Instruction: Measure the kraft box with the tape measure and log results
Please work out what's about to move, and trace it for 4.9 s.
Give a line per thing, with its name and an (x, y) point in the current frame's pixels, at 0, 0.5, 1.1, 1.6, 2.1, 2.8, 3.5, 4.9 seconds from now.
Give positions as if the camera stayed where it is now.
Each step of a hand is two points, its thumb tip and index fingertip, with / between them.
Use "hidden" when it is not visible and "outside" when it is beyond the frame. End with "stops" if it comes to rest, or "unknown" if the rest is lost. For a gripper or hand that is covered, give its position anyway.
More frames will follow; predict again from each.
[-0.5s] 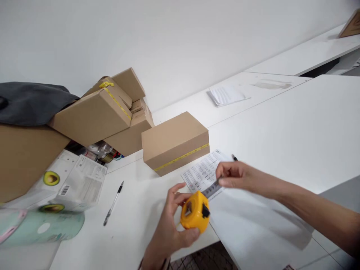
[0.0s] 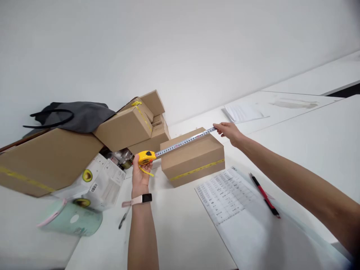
kraft box with yellow tape stripe: (192, 157) (192, 156) (190, 155) (189, 155) (189, 155) (189, 155) (197, 151) (197, 158)
yellow tape measure: (146, 157) (153, 155) (153, 156) (168, 171) (204, 179) (182, 196) (162, 180) (237, 231)
left hand: (139, 154)/(144, 155) (145, 151)/(151, 154) (144, 152)/(152, 156) (165, 168)/(158, 158) (201, 172)/(207, 171) (178, 196)/(176, 180) (162, 184)/(157, 170) (249, 257)/(223, 211)
right hand: (213, 126)/(219, 131) (205, 133)/(207, 136) (205, 134)/(212, 139) (203, 117)/(206, 123) (184, 131)/(189, 135) (202, 113)/(199, 122) (208, 126)/(210, 129) (203, 135)/(199, 128)

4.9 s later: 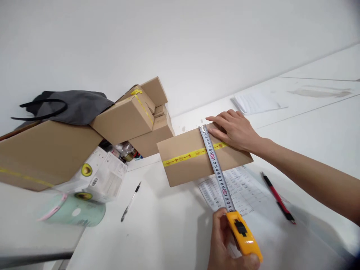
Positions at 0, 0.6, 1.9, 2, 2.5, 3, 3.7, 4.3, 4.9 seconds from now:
kraft box with yellow tape stripe: (201, 154) (197, 142) stops
yellow tape measure: (244, 235) (254, 251) (277, 252) (278, 246) (276, 257) stops
red and black pen: (278, 197) (278, 197) (278, 179) (290, 188) (274, 168) (284, 177) (281, 177) stops
left hand: (259, 268)/(229, 213) outside/(244, 225) outside/(270, 221) (312, 259)/(271, 213) (302, 236)/(264, 199) (304, 239)/(266, 202) stops
right hand: (210, 129)/(205, 121) (267, 118)/(243, 116) (277, 178)/(270, 170) (270, 178)/(272, 173) (251, 175)/(258, 181) (254, 178)/(264, 185) stops

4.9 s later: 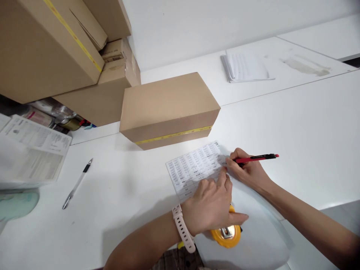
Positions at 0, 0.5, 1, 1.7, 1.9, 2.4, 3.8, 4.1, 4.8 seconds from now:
kraft box with yellow tape stripe: (169, 111) (169, 111) (169, 111) (169, 111) (169, 111) (169, 111) (169, 111) (172, 116) (183, 146)
yellow tape measure: (226, 230) (226, 230) (226, 230) (226, 225) (226, 220) (205, 268) (95, 113) (104, 113) (96, 158)
red and black pen: (253, 158) (254, 158) (254, 158) (234, 156) (237, 165) stops
left hand: (253, 218)/(228, 181) (254, 216)/(228, 180) (252, 218)/(229, 179) (246, 257)/(224, 207) (242, 250)/(226, 211) outside/(202, 234) (80, 94)/(91, 102) (91, 96)/(99, 103) (70, 143)/(84, 144)
right hand: (224, 159)/(233, 165) (225, 158)/(235, 165) (227, 156)/(235, 163) (246, 147)/(233, 137) (243, 159)/(233, 156) (296, 264)/(260, 225) (205, 78)/(214, 76) (198, 84)/(199, 93) unknown

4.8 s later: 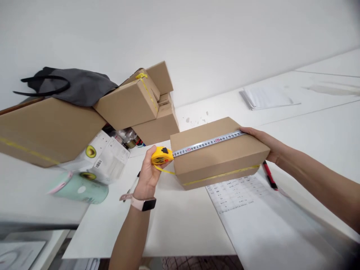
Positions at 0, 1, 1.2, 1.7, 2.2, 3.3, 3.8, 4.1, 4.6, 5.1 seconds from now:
kraft box with yellow tape stripe: (217, 154) (214, 155) (214, 158) (214, 158) (214, 158) (219, 152) (214, 142) (214, 141) (212, 142) (212, 146)
yellow tape measure: (162, 157) (158, 155) (171, 186) (251, 210) (257, 203) (170, 181) (237, 221) (251, 216) (257, 218) (257, 234)
left hand: (155, 145)/(159, 147) (154, 145)/(157, 147) (170, 183)/(174, 168) (256, 209)/(252, 191) (256, 195)/(255, 185) (164, 181)/(169, 165) (249, 242)/(233, 196) (268, 232)/(249, 195) (281, 241)/(253, 200) (283, 269)/(253, 215)

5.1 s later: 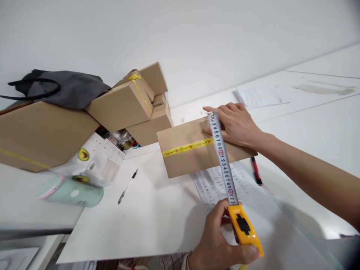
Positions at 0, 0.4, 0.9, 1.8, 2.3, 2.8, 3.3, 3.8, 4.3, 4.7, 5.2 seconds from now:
yellow tape measure: (245, 230) (243, 247) (246, 251) (219, 214) (185, 134) (183, 138) stops
red and black pen: (256, 170) (256, 170) (256, 170) (256, 170) (257, 165) (266, 169) (253, 182) (215, 183) (218, 187) stops
left hand: (265, 263)/(241, 212) outside/(243, 230) outside/(245, 233) (225, 234)/(198, 186) (190, 140)/(188, 125) outside/(222, 214) (229, 249)/(227, 211) (233, 249)/(220, 205) stops
right hand: (206, 127)/(201, 112) (218, 148)/(214, 137) (247, 133)/(239, 121) (260, 173)/(260, 168) (257, 170)/(257, 161) (261, 173)/(270, 177) (267, 200)/(269, 194) (205, 181)/(211, 187) (209, 188)/(216, 195) (207, 189)/(215, 196) (207, 189)/(215, 196)

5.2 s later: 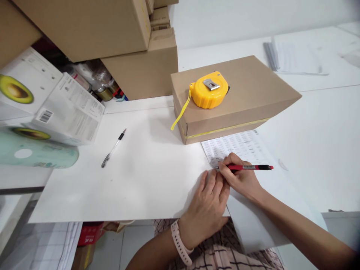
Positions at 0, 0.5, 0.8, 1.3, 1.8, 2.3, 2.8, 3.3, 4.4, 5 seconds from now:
kraft box with yellow tape stripe: (231, 99) (231, 99) (231, 99) (231, 99) (231, 99) (231, 99) (231, 99) (231, 99) (231, 99) (224, 109)
yellow tape measure: (210, 90) (210, 90) (210, 90) (210, 90) (210, 90) (210, 90) (210, 90) (210, 90) (243, 138) (135, 105)
red and black pen: (245, 167) (245, 167) (248, 166) (248, 165) (249, 165) (248, 166) (261, 165) (269, 164) (301, 178) (301, 178)
left hand: (234, 214)/(228, 179) (234, 216)/(228, 179) (234, 216)/(228, 179) (234, 216)/(228, 179) (233, 216)/(228, 179) (234, 216)/(228, 179) (235, 216)/(229, 180) (235, 209)/(236, 177) (281, 134)/(222, 106) (131, 83)/(136, 97)
right hand: (218, 163)/(227, 170) (220, 163)/(227, 171) (221, 162)/(228, 169) (222, 162)/(229, 170) (223, 162)/(230, 169) (222, 162)/(230, 170) (230, 157)/(236, 163) (282, 161)/(264, 148) outside/(331, 89) (263, 65)/(261, 71)

